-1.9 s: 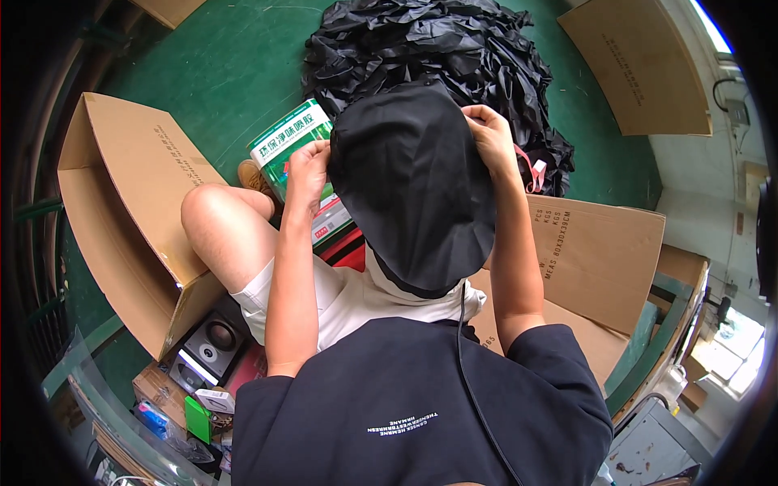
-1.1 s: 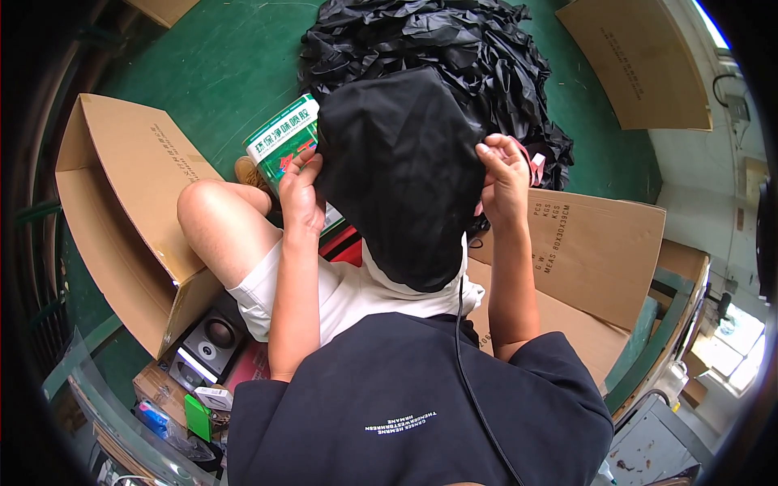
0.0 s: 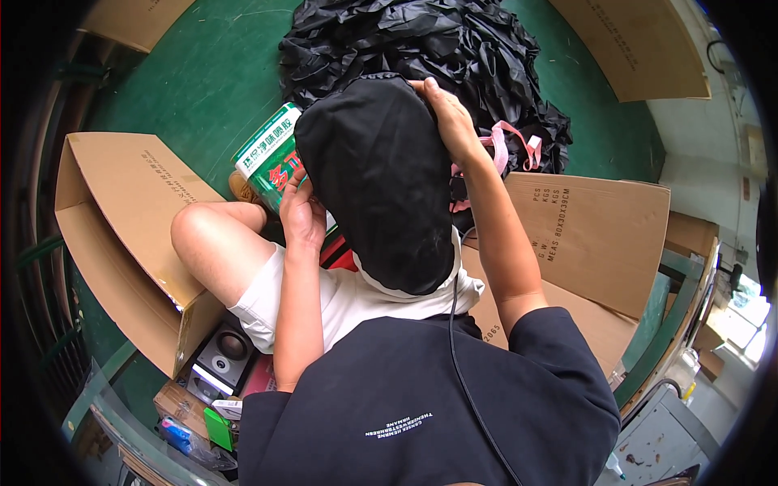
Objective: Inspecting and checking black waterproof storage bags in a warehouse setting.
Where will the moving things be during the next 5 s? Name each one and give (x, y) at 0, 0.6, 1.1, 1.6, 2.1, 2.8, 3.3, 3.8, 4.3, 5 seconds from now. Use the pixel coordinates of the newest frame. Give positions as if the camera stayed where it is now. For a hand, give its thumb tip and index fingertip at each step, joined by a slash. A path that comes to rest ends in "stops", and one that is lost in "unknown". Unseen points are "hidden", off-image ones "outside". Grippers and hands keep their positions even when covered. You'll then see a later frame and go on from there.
black waterproof storage bag: (379, 180) (381, 167) (392, 167) (409, 163) (420, 148) (317, 190) stops
black waterproof storage bag: hidden hidden hidden hidden hidden hidden (429, 105) (502, 69) (526, 252) (236, 267)
left hand: (309, 179)/(308, 167) (309, 152)/(315, 140) (316, 156)/(338, 148) (298, 165)/(318, 153) (297, 171)/(314, 158) (419, 175)/(385, 121) (420, 175)/(387, 122) (414, 172)/(393, 130) (480, 233)/(461, 168) (229, 325)/(224, 250)
right hand: (435, 78)/(403, 87) (400, 59)/(371, 82) (429, 107)/(421, 123) (422, 122)/(402, 140) (452, 116)/(430, 139) (436, 120)/(435, 124) (430, 111)/(431, 109) (542, 70)/(542, 65) (661, 199)/(635, 193) (271, 229)/(264, 187)

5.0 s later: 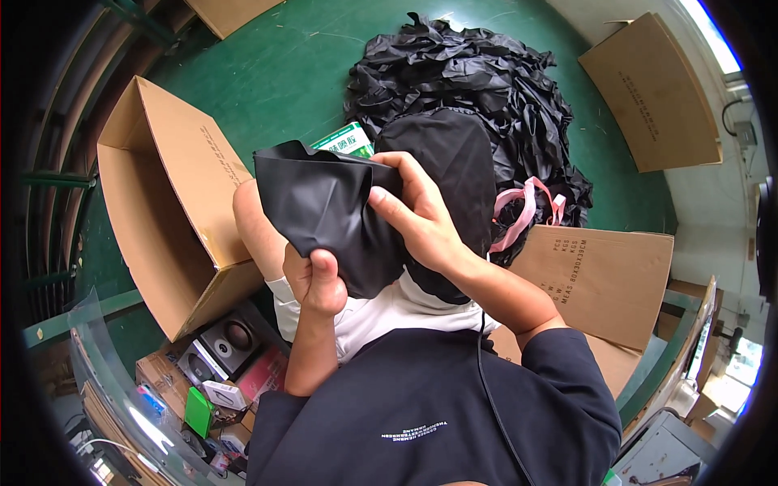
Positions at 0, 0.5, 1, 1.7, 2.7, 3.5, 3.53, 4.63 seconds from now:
black waterproof storage bag: (331, 216) (360, 260) (357, 209) (334, 253) (445, 164) (439, 198) stops
left hand: (319, 256)/(325, 199) (363, 342)/(373, 297) (268, 217)/(268, 198) (239, 259)/(279, 253) (356, 129)/(385, 129) (360, 162)/(375, 162) (361, 161)/(376, 163) (365, 175)/(377, 177)
right hand: (369, 196)/(368, 164) (358, 238)/(359, 217) (397, 176)/(386, 172) (404, 196)/(386, 181) (506, 118)/(501, 115) (490, 127)/(484, 119) (491, 131)/(484, 124) (496, 145)/(494, 139)

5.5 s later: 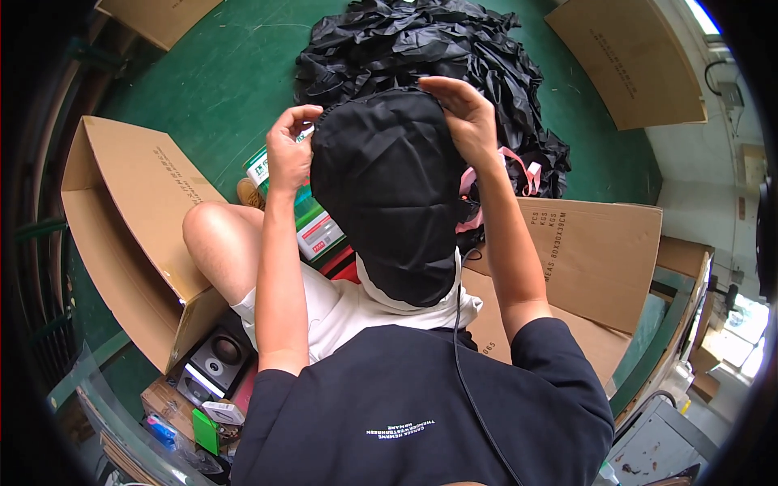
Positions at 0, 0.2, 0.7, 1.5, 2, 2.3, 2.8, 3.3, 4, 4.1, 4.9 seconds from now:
black waterproof storage bag: (389, 192) (388, 192) (389, 191) (384, 195) (404, 198) (404, 191) (391, 192) (386, 197) (386, 182) stops
left hand: (318, 123)/(317, 109) (320, 122)/(333, 107) (325, 124)/(343, 122) (356, 114)/(366, 121) (401, 130)/(379, 96) (430, 236)/(412, 169) (413, 300)/(426, 265) (398, 309)/(410, 301) (428, 270)/(422, 230) (428, 271)/(422, 231) (373, 258)/(401, 212)
right hand: (435, 109)/(431, 83) (424, 112)/(416, 97) (433, 114)/(420, 110) (416, 82)/(393, 108) (442, 133)/(431, 119) (434, 195)/(446, 164) (439, 189)/(443, 203) (434, 208)/(440, 219) (472, 148)/(468, 152) (470, 148)/(466, 152) (490, 260)/(497, 250)

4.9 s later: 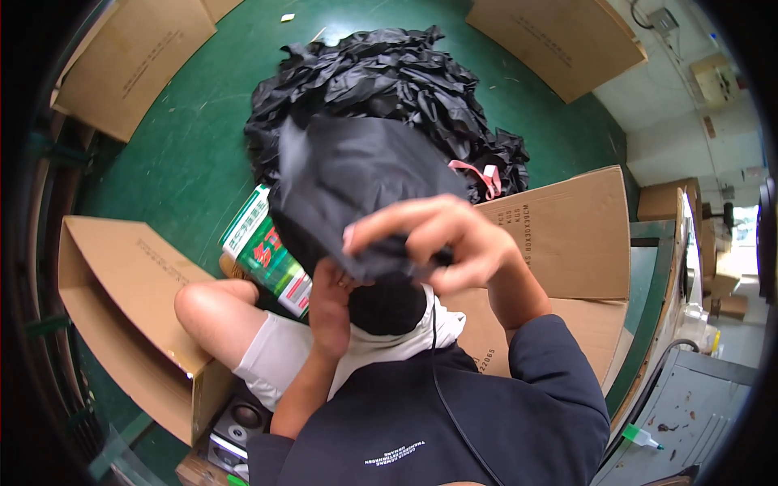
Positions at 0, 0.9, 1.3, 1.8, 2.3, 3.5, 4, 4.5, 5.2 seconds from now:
black waterproof storage bag: (367, 182) (342, 338) (330, 278) (312, 289) (295, 353) (325, 297) (323, 291) (315, 165) (353, 237)
left hand: (330, 304)/(351, 256) (335, 345)/(352, 307) (332, 303)/(281, 247) (275, 301)/(253, 294) (223, 354)/(255, 347) (226, 324)/(253, 274) (227, 300)/(247, 262) (231, 190)/(249, 172) (275, 212)/(288, 208)
right hand: (434, 280)/(441, 269) (367, 288)/(312, 283) (346, 233)/(336, 227) (376, 211)/(335, 210) (413, 307)/(402, 304) (447, 225)/(409, 216) (439, 249)/(402, 220) (382, 111)/(368, 126) (393, 162)/(385, 176)

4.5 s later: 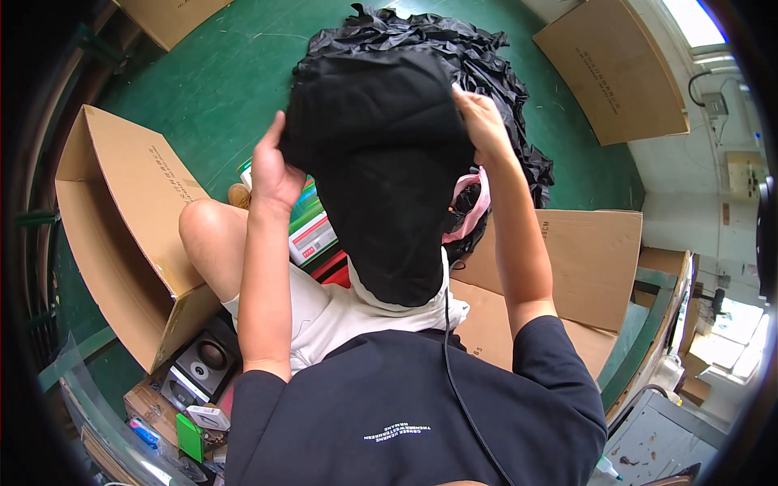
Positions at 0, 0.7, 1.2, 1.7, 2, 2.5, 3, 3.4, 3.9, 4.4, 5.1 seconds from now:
black waterproof storage bag: (377, 115) (385, 198) (386, 200) (389, 199) (378, 168) stops
black waterproof storage bag: hidden hidden hidden hidden hidden (494, 119) (512, 98) (513, 172) (426, 289) (376, 291) (392, 269)
left hand: (279, 116)/(304, 104) (313, 153)/(326, 154) (317, 181)/(326, 181) (326, 213)/(326, 212) (423, 223)/(414, 178) (420, 230)/(408, 197) (422, 228)/(413, 196) (425, 220)/(420, 196) (398, 314)/(391, 264) (372, 284)/(347, 282) (381, 305)/(367, 301)
right hand: (453, 88)/(434, 98) (442, 140)/(430, 150) (448, 165)/(437, 179) (433, 160)/(430, 173) (456, 155)/(448, 168) (492, 126)/(507, 128) (536, 103)/(534, 103) (571, 115)/(560, 114) (449, 233)/(433, 238) (374, 320)/(376, 248) (389, 237)/(380, 212)

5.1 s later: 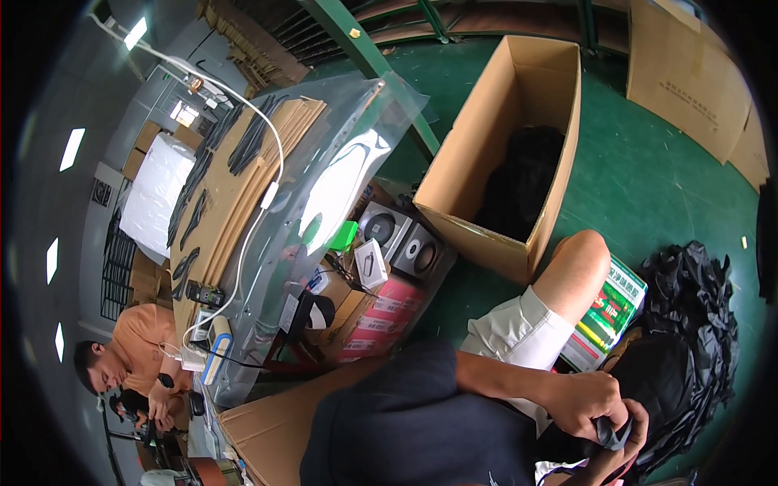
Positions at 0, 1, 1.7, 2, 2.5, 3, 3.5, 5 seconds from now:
black waterproof storage bag: (608, 433) (582, 412) (605, 429) (604, 394) (620, 396) (605, 389) (654, 374) (626, 394)
left hand: (598, 439)/(598, 429) (533, 375)/(567, 376) (587, 380)/(597, 363) (565, 315)/(579, 310) (589, 343)/(608, 341) (606, 302)/(629, 332) (677, 291)/(675, 302) (653, 318)/(650, 323)
right hand: (618, 418)/(631, 404) (615, 420)/(642, 402) (623, 399)/(643, 389) (664, 427)/(661, 400) (669, 432)/(662, 419) (614, 449)/(626, 417) (699, 376)/(696, 373) (654, 433)/(658, 432)

